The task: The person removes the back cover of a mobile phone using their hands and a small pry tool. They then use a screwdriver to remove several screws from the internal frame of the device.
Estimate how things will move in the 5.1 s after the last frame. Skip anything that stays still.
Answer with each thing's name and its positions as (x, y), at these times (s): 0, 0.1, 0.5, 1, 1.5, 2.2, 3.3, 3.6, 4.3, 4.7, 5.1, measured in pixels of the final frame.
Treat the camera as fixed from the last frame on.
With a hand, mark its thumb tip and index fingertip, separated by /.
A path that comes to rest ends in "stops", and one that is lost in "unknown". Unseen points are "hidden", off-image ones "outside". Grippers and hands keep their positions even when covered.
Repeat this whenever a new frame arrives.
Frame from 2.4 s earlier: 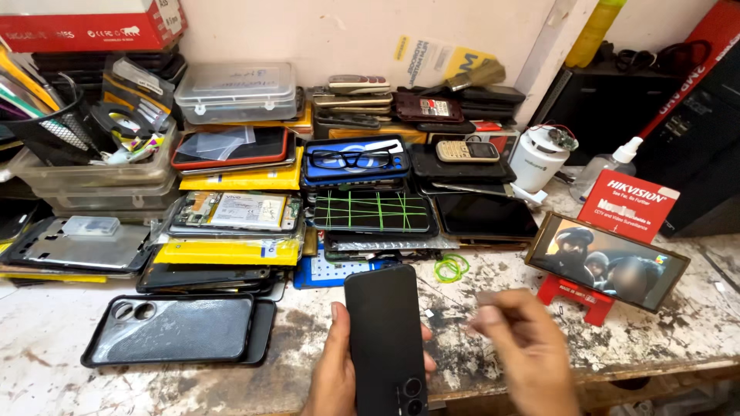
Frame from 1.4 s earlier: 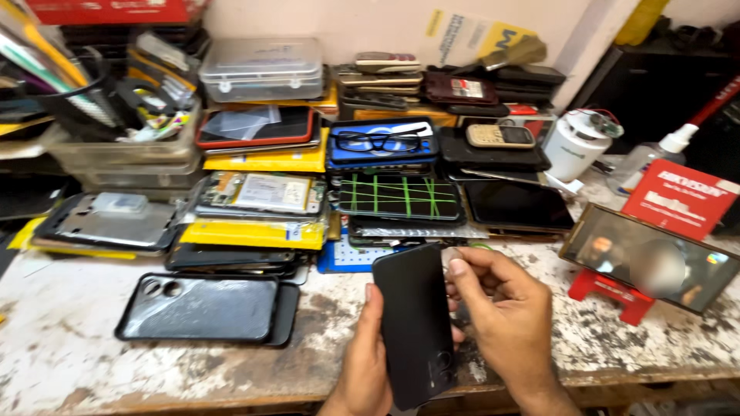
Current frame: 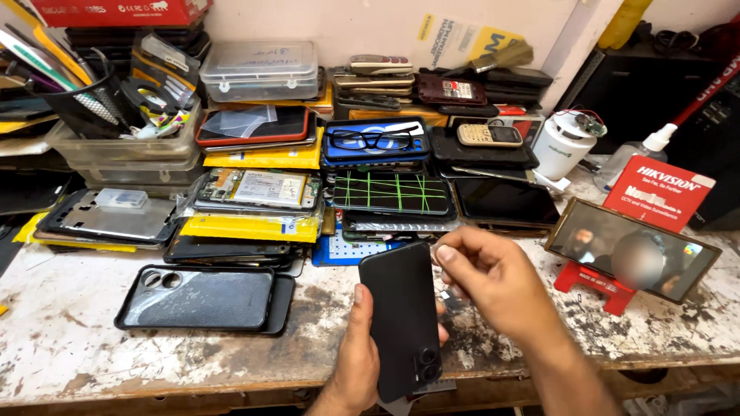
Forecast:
black smartphone: (401, 320) (403, 321) (407, 325) (414, 326) (408, 325) (409, 324) (419, 334) (423, 336) (435, 334) (432, 326) (433, 324)
small thin pry tool: (435, 248) (439, 249) (447, 253) (455, 253) (446, 248) (447, 247) (469, 265) (472, 265) hidden hidden hidden
left hand: (355, 288)/(425, 291) (355, 285)/(427, 292) (361, 282)/(431, 294) (375, 282)/(437, 292) (372, 276)/(436, 293) (371, 274)/(433, 286) (386, 284)/(442, 295) (399, 279)/(452, 309) (414, 274)/(458, 321) (417, 300)/(435, 299) (449, 315)/(427, 268)
right hand: (438, 252)/(432, 260) (441, 249)/(434, 262) (454, 262)/(454, 257) (464, 263)/(464, 256) (451, 253)/(458, 259) (450, 252)/(459, 264) (473, 269)/(482, 284) (477, 268)/(489, 275) (479, 267)/(485, 260) (474, 273)/(470, 276) (476, 295)/(479, 300)

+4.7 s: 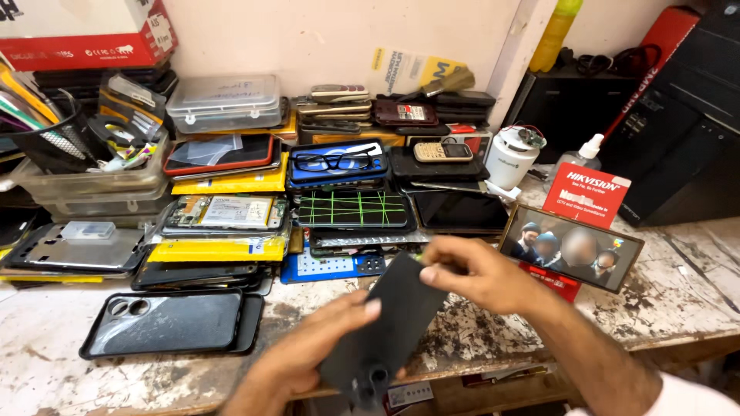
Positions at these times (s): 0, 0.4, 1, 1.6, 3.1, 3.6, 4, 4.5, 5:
black smartphone: (387, 327) (390, 326) (388, 318) (385, 312) (372, 311) (384, 284) (363, 296) (375, 306) (390, 318)
small thin pry tool: hidden hidden (444, 286) (442, 287) (438, 273) (436, 294) (434, 309) (423, 308) (400, 278)
left hand: (371, 303)/(391, 303) (401, 315)/(382, 274) (399, 305)/(397, 258) (396, 301)/(395, 246) (396, 312)/(406, 262) (360, 264)/(351, 230) (341, 265)/(333, 233) (364, 265)/(365, 240) (389, 275)/(392, 250)
right hand: (423, 275)/(422, 278) (430, 296)/(433, 301) (445, 291)/(447, 296) (444, 292)/(451, 307) (433, 285)/(436, 272) (449, 302)/(450, 282) (438, 314)/(439, 316) (425, 314)/(433, 319) (401, 283)/(407, 287)

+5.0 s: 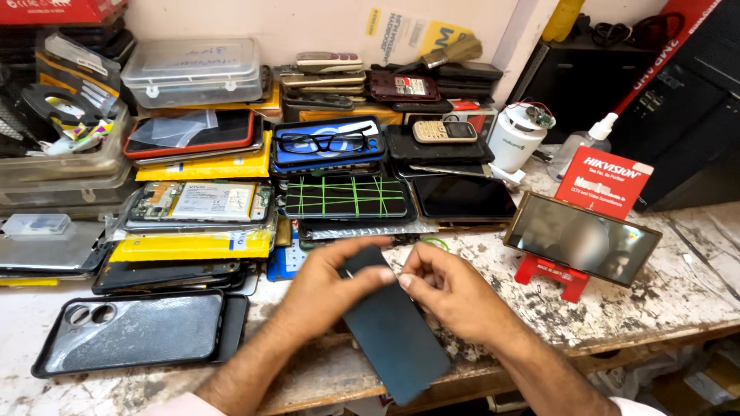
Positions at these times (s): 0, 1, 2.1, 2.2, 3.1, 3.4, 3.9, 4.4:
black smartphone: (391, 324) (391, 328) (398, 336) (397, 324) (390, 308) (382, 302) (393, 320) (389, 317)
small thin pry tool: (400, 276) (395, 264) (433, 265) (428, 303) hidden hidden hidden hidden
left hand: (390, 275)/(391, 246) (389, 298)/(386, 256) (391, 301)/(386, 270) (390, 289)/(383, 261) (376, 277)/(361, 245) (297, 268)/(363, 232) (292, 266)/(399, 240) (305, 283)/(399, 246)
right hand: (401, 282)/(408, 286) (395, 270)/(405, 286) (438, 267)/(437, 277) (431, 307)/(430, 298) (429, 338)/(437, 316) (424, 327)/(428, 318) (408, 292)/(420, 296) (412, 302)/(417, 279)

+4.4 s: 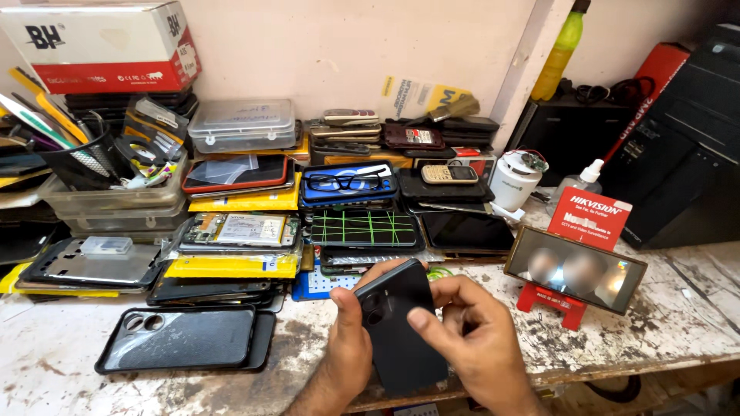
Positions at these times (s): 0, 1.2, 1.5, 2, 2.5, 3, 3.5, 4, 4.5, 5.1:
black smartphone: (400, 327) (403, 342) (404, 346) (401, 346) (400, 347) (397, 347) (394, 336) (371, 299) (390, 291) (413, 323)
left hand: (334, 290)/(409, 268) (340, 285)/(415, 283) (350, 283)/(422, 283) (355, 284)/(420, 284) (355, 282)/(422, 286) (354, 281)/(418, 285) (335, 268)/(399, 276) (281, 279)/(360, 239) (328, 288)/(350, 255) (411, 307)/(375, 257)
right hand: (420, 317)/(424, 297) (418, 317)/(422, 312) (416, 320)/(420, 309) (413, 318)/(416, 307) (414, 319)/(417, 313) (410, 319)/(415, 315) (394, 296)/(398, 284) (441, 340)/(445, 304) (446, 317)/(456, 284) (422, 252)/(415, 243)

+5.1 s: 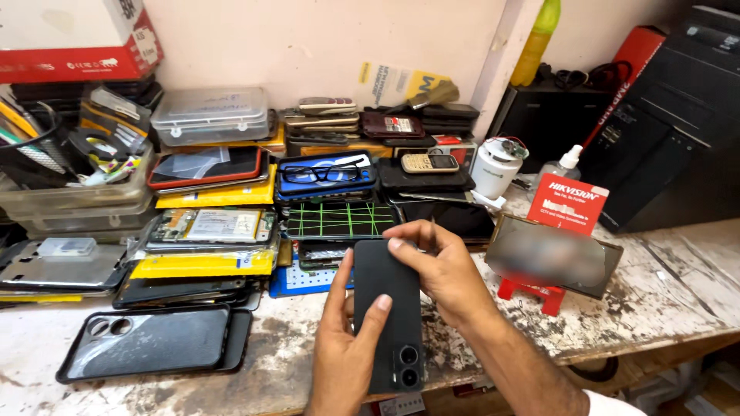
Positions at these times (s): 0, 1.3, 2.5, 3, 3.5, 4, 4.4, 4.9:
black smartphone: (388, 315) (382, 292) (377, 295) (373, 294) (368, 293) (371, 287) (371, 293) (367, 293)
small thin pry tool: hidden (420, 268) (408, 293) (404, 308) (400, 313) (402, 312) (400, 318) (395, 329)
left hand: (386, 299)/(349, 251) (361, 272)/(365, 276) (356, 277)/(360, 282) (352, 274)/(357, 279) (345, 274)/(352, 282) (354, 272)/(358, 281) (351, 276)/(355, 286) (348, 271)/(352, 280)
right hand: (396, 243)/(389, 234) (428, 270)/(422, 282) (410, 295)/(413, 313) (407, 309)/(408, 328) (404, 319)/(406, 340) (405, 314)/(407, 327) (402, 320)/(411, 336) (395, 332)/(399, 348)

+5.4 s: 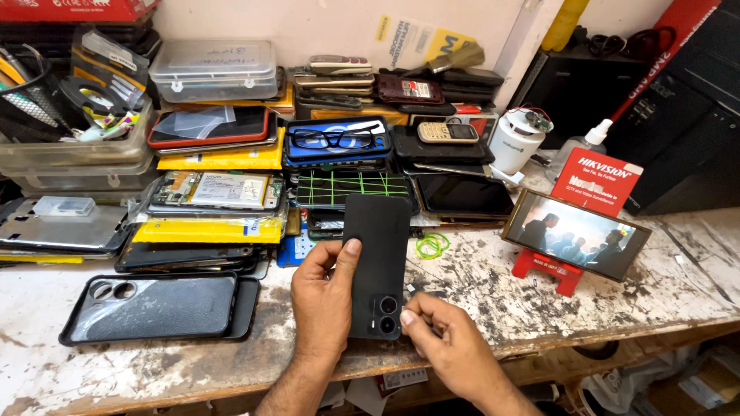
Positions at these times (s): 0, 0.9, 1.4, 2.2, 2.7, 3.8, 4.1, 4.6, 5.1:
black smartphone: (375, 267) (367, 263) (366, 255) (380, 266) (367, 258) (367, 258) (370, 260) (377, 255) (333, 249)
small thin pry tool: (404, 311) (411, 304) (414, 300) (411, 322) (412, 322) (419, 321) (417, 323) hidden hidden
left hand: (354, 244)/(359, 253) (343, 245)/(345, 251) (340, 248)/(345, 260) (359, 244)/(362, 256) (344, 247)/(350, 259) (342, 253)/(348, 270) (348, 253)/(350, 271) (352, 253)/(359, 268) (301, 243)/(308, 260)
right hand: (404, 315)/(408, 333) (406, 310)/(408, 330) (416, 306)/(412, 323) (410, 325)/(419, 338) (417, 315)/(411, 333) (422, 319)/(421, 337) (419, 324)/(425, 344) (393, 338)/(393, 356) (449, 282)/(455, 282)

